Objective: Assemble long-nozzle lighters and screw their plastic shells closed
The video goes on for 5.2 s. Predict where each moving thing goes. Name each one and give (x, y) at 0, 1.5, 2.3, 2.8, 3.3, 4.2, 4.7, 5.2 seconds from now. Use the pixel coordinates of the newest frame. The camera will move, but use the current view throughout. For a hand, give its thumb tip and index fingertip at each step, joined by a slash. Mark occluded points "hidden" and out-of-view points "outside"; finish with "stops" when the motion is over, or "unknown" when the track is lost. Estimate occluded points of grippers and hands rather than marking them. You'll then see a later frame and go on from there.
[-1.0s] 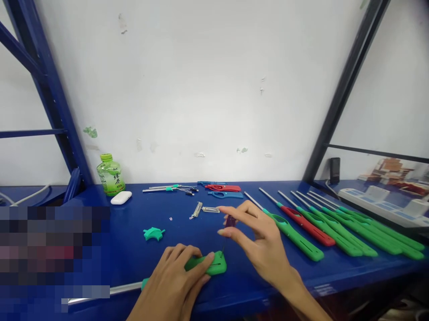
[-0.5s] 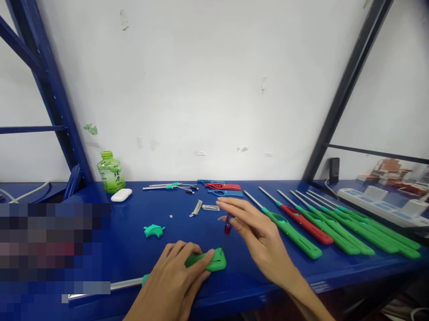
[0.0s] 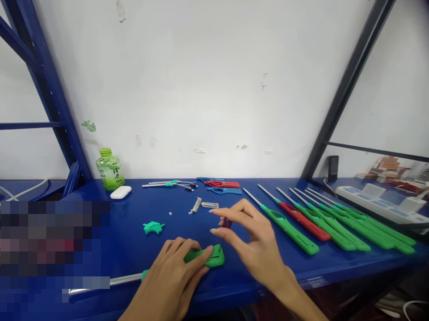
green long-nozzle lighter: (190, 259) (191, 256) (190, 258) (200, 271) (278, 234) stops
small screwdriver with red and purple handle: (225, 226) (225, 227) (239, 221) (227, 234) stops
right hand: (221, 226)/(214, 209) (219, 224)/(214, 216) (243, 222)/(244, 222) (237, 244)/(218, 253) (266, 226)/(265, 237) (241, 195)/(241, 190) unknown

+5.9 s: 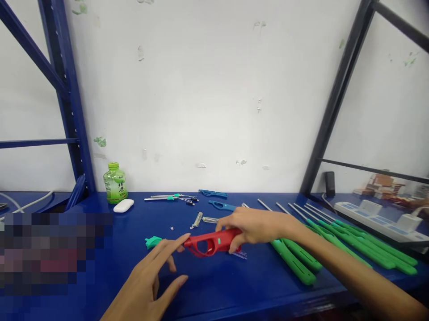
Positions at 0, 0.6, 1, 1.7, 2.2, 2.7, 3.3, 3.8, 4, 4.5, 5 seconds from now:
red shell half with open inner side: (213, 245) (197, 264) (196, 262) (200, 273) (200, 272) (196, 273) (196, 273) (191, 280) (191, 281) (189, 283) (191, 279)
red shell cover half: (217, 240) (209, 248) (237, 215) hidden hidden (239, 228) stops
metal nozzle with teal collar and wires: (171, 198) (171, 198) (171, 198) (171, 198) (170, 200) (185, 201) (166, 260) (153, 277) (154, 282) (155, 282) (161, 279)
left hand: (180, 268)/(184, 234) (180, 263)/(182, 257) (176, 263)/(177, 259) (168, 276)/(175, 268) (168, 275)/(175, 268) (150, 265)/(164, 247) (155, 270)/(170, 253) (146, 277)/(160, 270) (146, 281)/(163, 276) (148, 284)/(163, 279) (158, 275)/(171, 276)
right hand: (227, 253)/(222, 244) (220, 268)/(214, 256) (243, 225)/(243, 221) (174, 204)/(173, 197) (175, 207)/(173, 199) (207, 199)/(193, 202) (178, 275)/(170, 248) (192, 267)/(174, 271) (197, 267)/(173, 276) (191, 274)/(169, 278) (195, 268)/(174, 280)

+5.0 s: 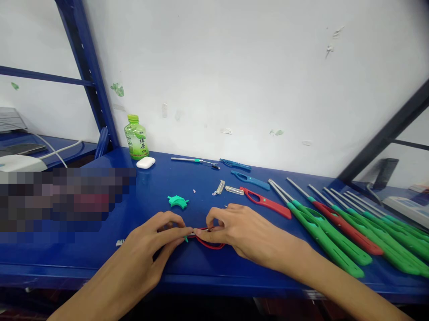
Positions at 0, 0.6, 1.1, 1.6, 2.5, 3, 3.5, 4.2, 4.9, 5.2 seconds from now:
red shell half with open inner side: (214, 241) (222, 237) (222, 238) (223, 238) (221, 238) (222, 238) (225, 239) (228, 243) stops
metal nozzle with teal collar and wires: (186, 236) (189, 236) (188, 235) (156, 238) stops
teal plastic trigger: (179, 201) (179, 201) (179, 201) (182, 201) (191, 207) (198, 213) (211, 238) (218, 238) stops
left hand: (182, 232)/(195, 235) (181, 236)/(195, 238) (184, 230)/(190, 217) (191, 188)/(193, 190) (191, 200)/(203, 191) (188, 208)/(206, 208) (195, 225)/(213, 234) (212, 230)/(216, 235) (210, 228)/(218, 235) (213, 230)/(221, 237)
right hand: (218, 231)/(196, 237) (234, 225)/(227, 220) (232, 236)/(229, 238) (235, 236)/(230, 236) (235, 237)/(229, 238) (236, 237)/(230, 239) (236, 237)/(231, 239) (237, 236)/(234, 238) (237, 236)/(237, 239) (241, 234)/(238, 238)

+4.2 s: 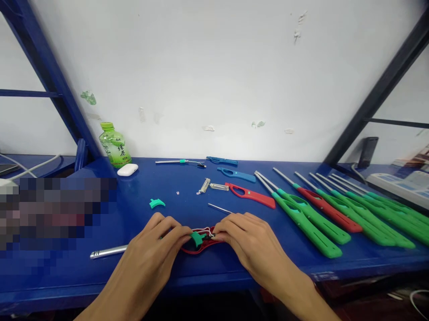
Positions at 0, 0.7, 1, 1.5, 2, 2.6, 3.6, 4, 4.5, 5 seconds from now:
metal nozzle with teal collar and wires: (121, 250) (121, 250) (121, 250) (121, 250) (121, 250) (164, 238) (166, 238) (163, 242) (164, 240) (164, 239)
left hand: (188, 232)/(194, 236) (187, 230)/(196, 236) (189, 232)/(199, 237) (181, 231)/(200, 232) (183, 227)/(201, 230) (177, 235)/(197, 231) (158, 235)/(173, 247) (156, 237)/(175, 243) (157, 239)/(173, 239) (160, 240)/(174, 235)
right hand: (216, 234)/(214, 236) (214, 234)/(215, 237) (216, 232)/(217, 236) (214, 237)/(214, 240) (214, 236)/(212, 238) (214, 243)/(210, 244) (213, 246)/(204, 225) (211, 248)/(202, 228) (233, 161)/(234, 156) (238, 182)/(239, 179)

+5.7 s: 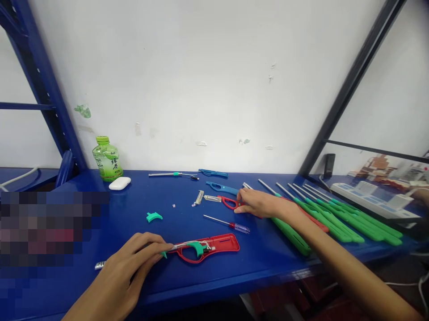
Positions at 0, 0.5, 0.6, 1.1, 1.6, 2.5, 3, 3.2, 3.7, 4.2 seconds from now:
red shell cover half: (239, 207) (247, 210) stops
metal nozzle with teal collar and wires: (164, 252) (163, 252) (163, 252) (137, 256) stops
small clear gas tank: (213, 199) (213, 199) (213, 199) (210, 204) (234, 182) (213, 216) (215, 227) (215, 229) stops
left hand: (162, 252)/(174, 246) (159, 251)/(174, 247) (159, 252)/(174, 249) (168, 217)/(173, 215) (198, 206)/(195, 198) (194, 206)/(190, 214) (207, 224)/(204, 228) (209, 225)/(204, 234) (207, 225)/(202, 223) (208, 227)/(202, 225)
right hand: (235, 211)/(239, 206) (240, 210)/(242, 206) (243, 213)/(245, 209) (205, 199)/(214, 197) (232, 185)/(238, 190) (209, 221)/(208, 220) (212, 231)/(207, 228) (213, 231)/(207, 228) (215, 232)/(210, 228) (217, 233)/(210, 228)

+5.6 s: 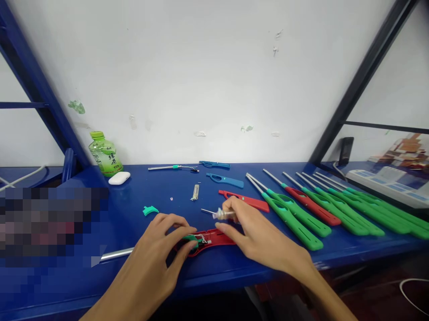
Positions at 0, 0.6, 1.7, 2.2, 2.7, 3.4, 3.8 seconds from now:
small clear gas tank: (225, 215) (215, 249) (205, 248) (209, 245) (214, 238) (215, 230) (215, 231)
left hand: (195, 236)/(201, 234) (194, 243)/(199, 241) (184, 241)/(191, 221) (188, 245)/(196, 224) (190, 228)/(198, 231) (193, 230)/(203, 232) (194, 231)/(203, 234)
right hand: (222, 222)/(225, 220) (210, 231)/(209, 241) (203, 226)/(199, 236) (210, 225)/(202, 237) (205, 224)/(210, 236) (216, 230)/(212, 230) (214, 232)/(211, 232)

